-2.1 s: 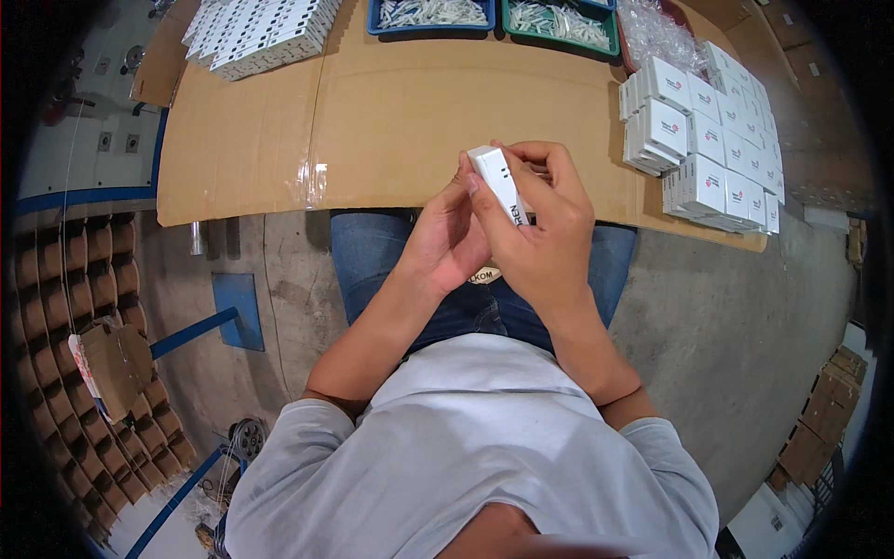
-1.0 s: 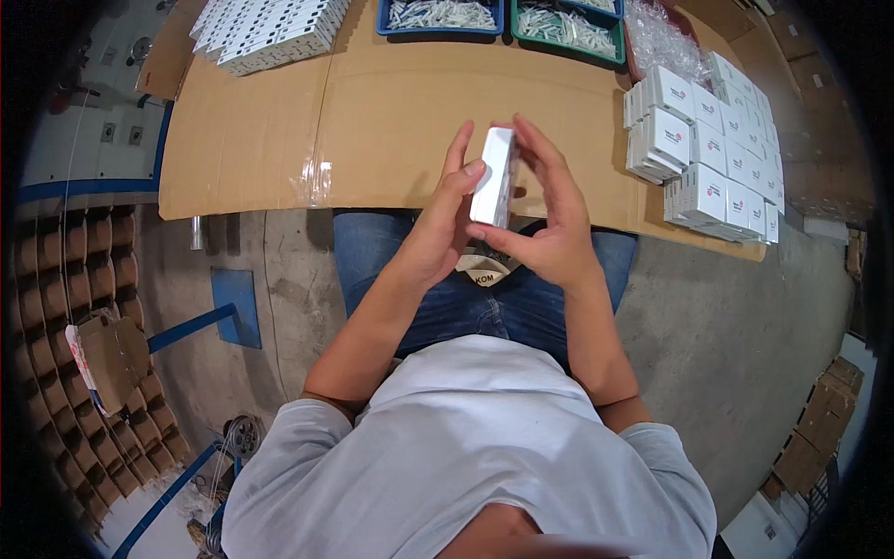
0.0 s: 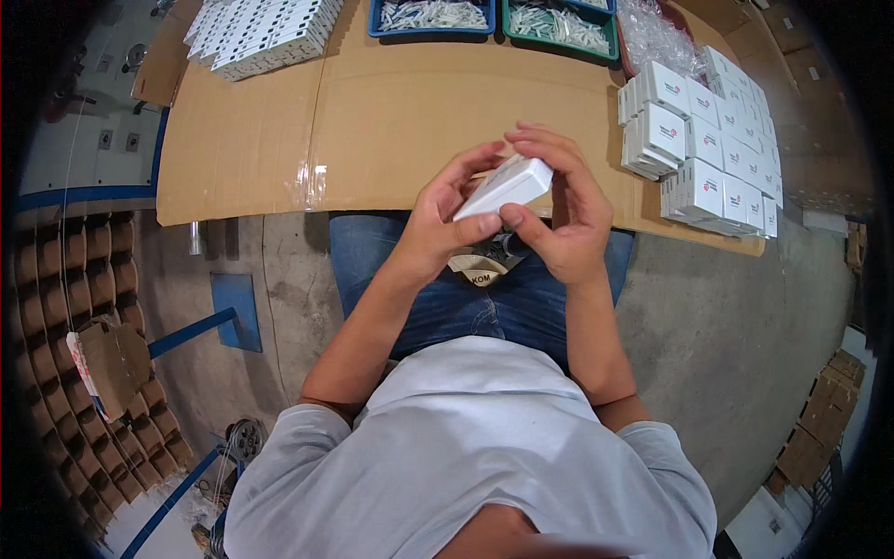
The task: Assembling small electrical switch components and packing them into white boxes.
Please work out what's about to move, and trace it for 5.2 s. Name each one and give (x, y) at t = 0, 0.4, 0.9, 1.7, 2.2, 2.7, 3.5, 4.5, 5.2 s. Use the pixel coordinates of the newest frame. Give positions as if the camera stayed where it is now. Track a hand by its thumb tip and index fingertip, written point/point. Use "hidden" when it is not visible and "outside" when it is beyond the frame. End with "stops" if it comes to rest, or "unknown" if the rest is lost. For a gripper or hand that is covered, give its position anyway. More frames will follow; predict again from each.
small white plastic casing with logo cover: (504, 189) (500, 184) (481, 163) (455, 144) (487, 154) (493, 158) (488, 162) (475, 169) (482, 169)
left hand: (501, 217)/(504, 151) (435, 145)/(495, 167) (487, 170)/(456, 120) (495, 194)/(409, 106) (443, 148)/(465, 120) (493, 166)/(490, 142) (487, 169)/(504, 149) (451, 151)/(463, 134) (472, 159)/(496, 156)
right hand: (500, 210)/(519, 147) (488, 202)/(500, 165) (497, 197)/(517, 169) (499, 209)/(500, 133) (498, 197)/(488, 124) (501, 193)/(485, 130) (513, 192)/(479, 145) (489, 212)/(492, 126) (475, 226)/(481, 141)

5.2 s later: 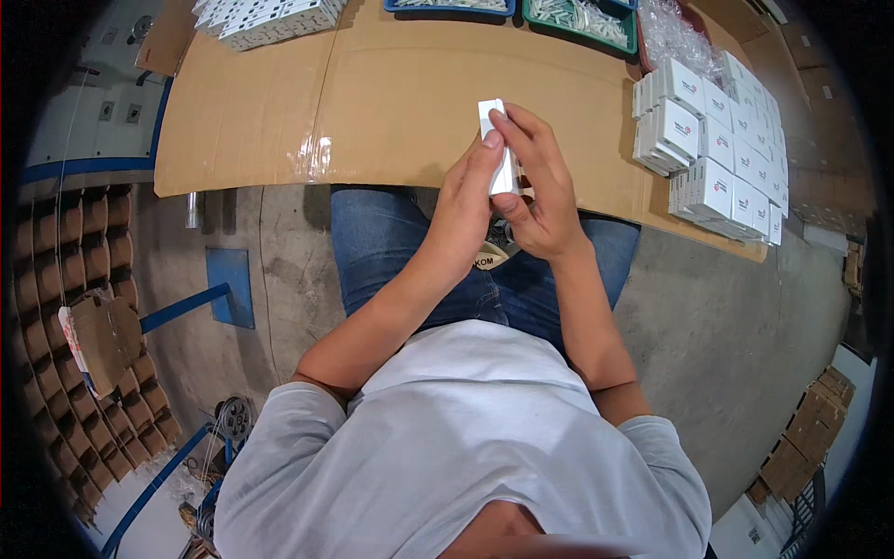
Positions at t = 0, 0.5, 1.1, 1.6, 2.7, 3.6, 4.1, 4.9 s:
small white plastic casing with logo cover: (499, 147) (502, 155) (503, 162) (514, 162) (518, 144) (497, 142) (491, 136) (500, 154)
left hand: (489, 135)/(511, 135) (493, 143)/(520, 150) (489, 139)/(516, 144) (523, 168)/(476, 110) (513, 151)/(530, 140) (452, 121)/(506, 124) (461, 124)/(498, 129) (459, 125)/(519, 134)
right hand: (490, 203)/(500, 117) (510, 200)/(498, 129) (530, 198)/(500, 121) (546, 131)/(517, 109) (519, 181)/(511, 124) (517, 195)/(528, 120) (506, 194)/(516, 142) (488, 203)/(510, 119)

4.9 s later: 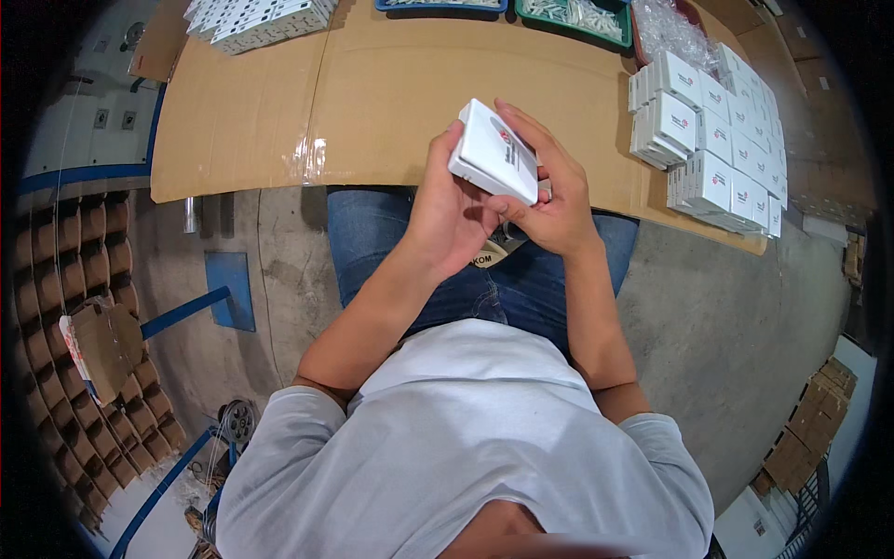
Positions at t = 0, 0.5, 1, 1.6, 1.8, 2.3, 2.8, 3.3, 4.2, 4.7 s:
small white plastic casing with logo cover: (494, 151) (484, 143) (522, 164) (508, 155) (503, 154) (498, 157) (497, 158) (497, 154) (495, 152) (474, 144)
left hand: (452, 123)/(514, 131) (442, 124)/(503, 126) (516, 207)/(508, 104) (488, 136)/(524, 150) (485, 136)/(515, 146) (487, 139)/(515, 147) (482, 139)/(513, 151) (481, 135)/(514, 144) (492, 151)/(490, 121) (442, 128)/(482, 117)
right hand: (484, 201)/(504, 116) (494, 187)/(495, 129) (524, 145)/(513, 109) (491, 178)/(500, 119) (488, 178)/(491, 121) (499, 169)/(491, 126) (502, 166)/(492, 124) (510, 157)/(496, 121) (583, 151)/(511, 109) (621, 119)/(552, 88)

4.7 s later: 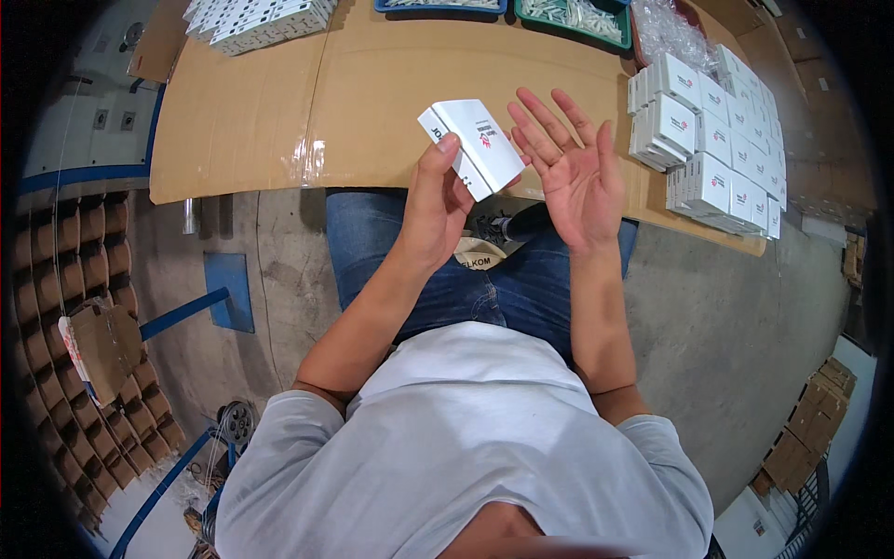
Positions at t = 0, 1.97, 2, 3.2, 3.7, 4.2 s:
small white plastic casing with logo cover: (472, 147) (477, 158) (476, 158) (473, 155) (502, 167) (496, 168)
left hand: (440, 132)/(481, 120) (412, 133)/(491, 116) (412, 133)/(490, 116) (416, 124)/(502, 131) (439, 133)/(516, 149) (468, 137)/(511, 140)
right hand: (620, 122)/(551, 91) (551, 150)/(565, 111) (551, 149)/(565, 112) (537, 181)/(551, 111) (480, 222)/(494, 135) (470, 225)/(483, 129)

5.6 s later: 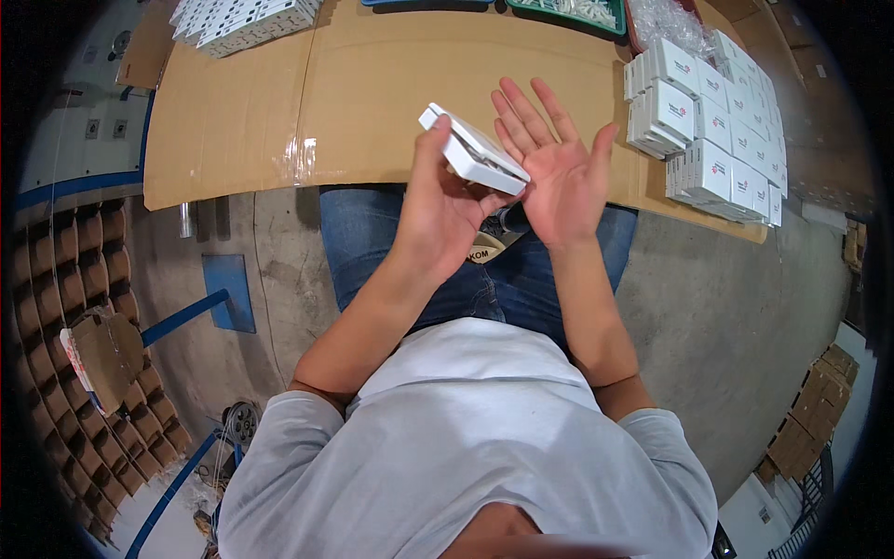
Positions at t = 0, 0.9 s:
small white plastic casing with logo cover: (474, 150) (440, 149)
left hand: (434, 120)/(479, 127) (416, 132)/(483, 139)

